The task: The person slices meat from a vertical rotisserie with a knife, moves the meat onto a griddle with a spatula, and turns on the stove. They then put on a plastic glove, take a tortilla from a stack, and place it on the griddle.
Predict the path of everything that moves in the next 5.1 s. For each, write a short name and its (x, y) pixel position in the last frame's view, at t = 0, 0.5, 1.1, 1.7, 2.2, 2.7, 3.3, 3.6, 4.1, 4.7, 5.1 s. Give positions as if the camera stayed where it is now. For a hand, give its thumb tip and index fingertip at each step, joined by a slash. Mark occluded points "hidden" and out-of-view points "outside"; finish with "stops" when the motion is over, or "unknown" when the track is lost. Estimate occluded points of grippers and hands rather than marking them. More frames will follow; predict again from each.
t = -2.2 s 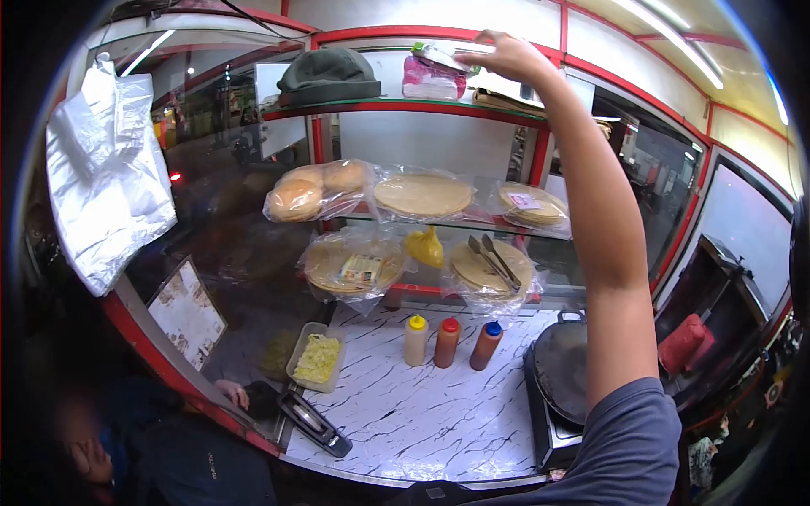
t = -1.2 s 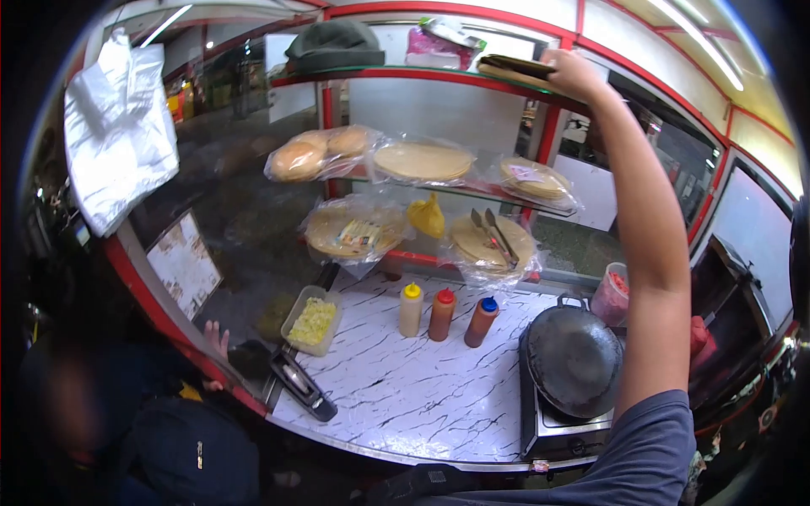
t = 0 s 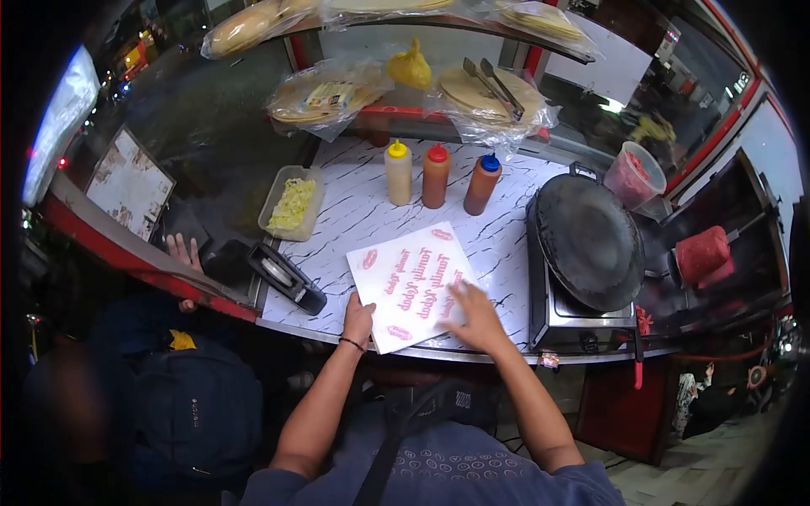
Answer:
stack of printed kebab wrapping papers: (413, 286) (425, 273) stops
metal tongs: (495, 87) (495, 87) (496, 88) (441, 256) (434, 254) stops
packet of cheese slices: (330, 94) (330, 94) (330, 94) (340, 92) (389, 98) (398, 104) stops
left hand: (376, 298)/(373, 289) (389, 249)/(392, 229) (325, 90)/(319, 87) (348, 97)/(329, 88) (389, 99)/(371, 93) (315, 70)/(310, 67) (294, 96)/(285, 95) (288, 76)/(285, 86) (363, 228)/(353, 236) (385, 264)/(384, 263) (386, 258)/(384, 253)
right hand: (445, 312)/(454, 282) (501, 187)/(510, 167) (516, 115)/(521, 116) (459, 301)/(464, 297) (472, 324)/(471, 310) (498, 335)/(498, 326) (510, 351)/(512, 343) (509, 338)/(510, 329) (375, 264)/(382, 252) (385, 266)/(388, 260) (411, 252)/(412, 249)

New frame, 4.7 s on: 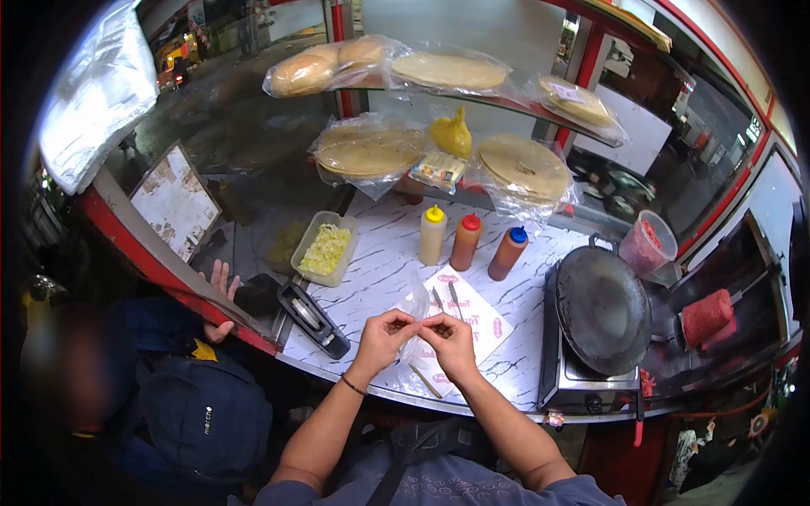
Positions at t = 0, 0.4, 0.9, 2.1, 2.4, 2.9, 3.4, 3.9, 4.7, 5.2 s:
left hand: (417, 323)/(415, 321) (419, 317)/(418, 313) (424, 314)/(422, 313) (443, 241)/(470, 207) (528, 194)/(530, 170) (528, 171)/(519, 164) (565, 187)/(562, 182) (471, 165)/(475, 157) (539, 178)/(552, 167) (490, 162)/(500, 154)
right hand: (417, 324)/(420, 319) (443, 314)/(443, 312) (478, 318)/(478, 317) (440, 346)/(443, 341) (512, 395)/(516, 389) (522, 498)/(521, 497) (552, 459)/(551, 458) (540, 473)/(539, 472) stops

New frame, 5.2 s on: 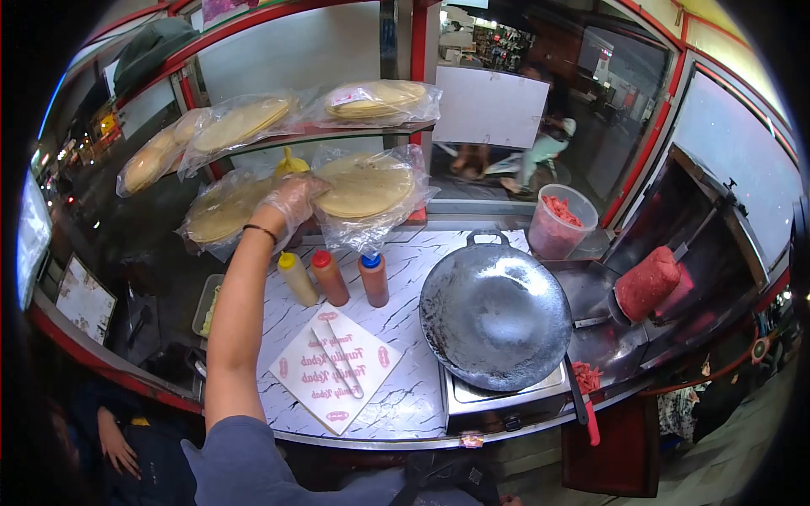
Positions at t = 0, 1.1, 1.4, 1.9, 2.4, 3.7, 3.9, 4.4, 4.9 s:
large round tortilla: (363, 185) (359, 186) (360, 185) (371, 180) (479, 308) stops
left hand: (313, 195)/(325, 183) (334, 210)/(337, 208) (335, 198)/(340, 193) (337, 163)/(339, 163) (485, 276)/(466, 270) (348, 213)/(346, 205) (284, 223)/(278, 214) (233, 176)/(231, 177) (218, 162)/(218, 161)

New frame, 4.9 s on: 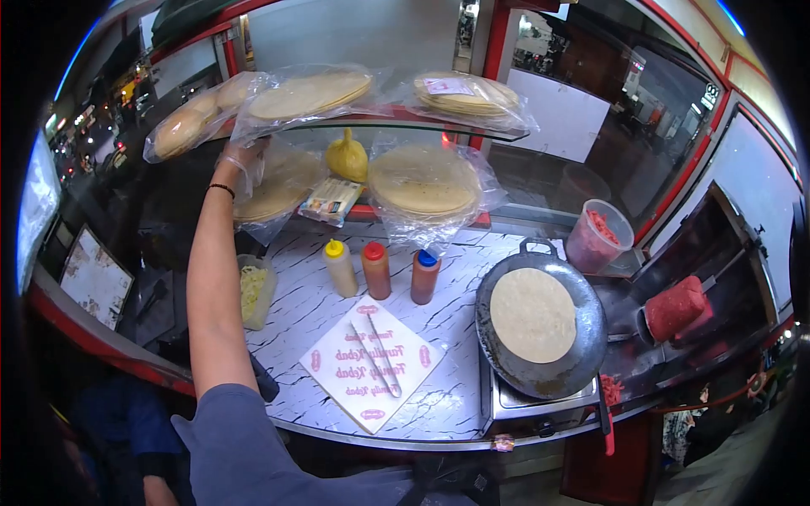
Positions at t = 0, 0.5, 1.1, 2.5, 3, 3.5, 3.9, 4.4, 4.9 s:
left hand: (264, 134)/(263, 133) (244, 178)/(245, 167) (209, 184)/(203, 186) outside outside outside outside outside (316, 455)/(317, 460)
right hand: (496, 488)/(494, 485) (491, 490)/(490, 486) (489, 498)/(488, 493) outside outside outside outside outside/(404, 499) outside/(465, 482)

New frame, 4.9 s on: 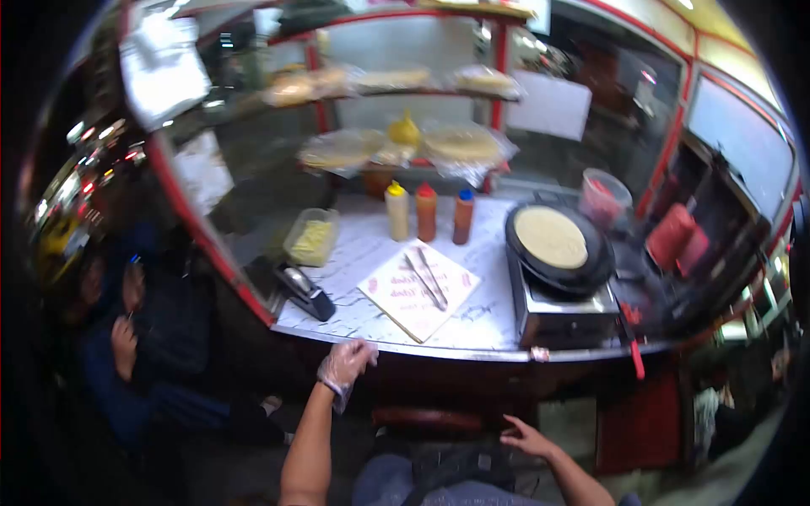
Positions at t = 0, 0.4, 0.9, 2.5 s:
left hand: (371, 343)/(370, 354) (398, 291)/(399, 284) (402, 298)/(403, 290) (395, 289)/(387, 287)
right hand: (502, 437)/(506, 413) (484, 435)/(491, 423) (502, 456)/(506, 455) unknown

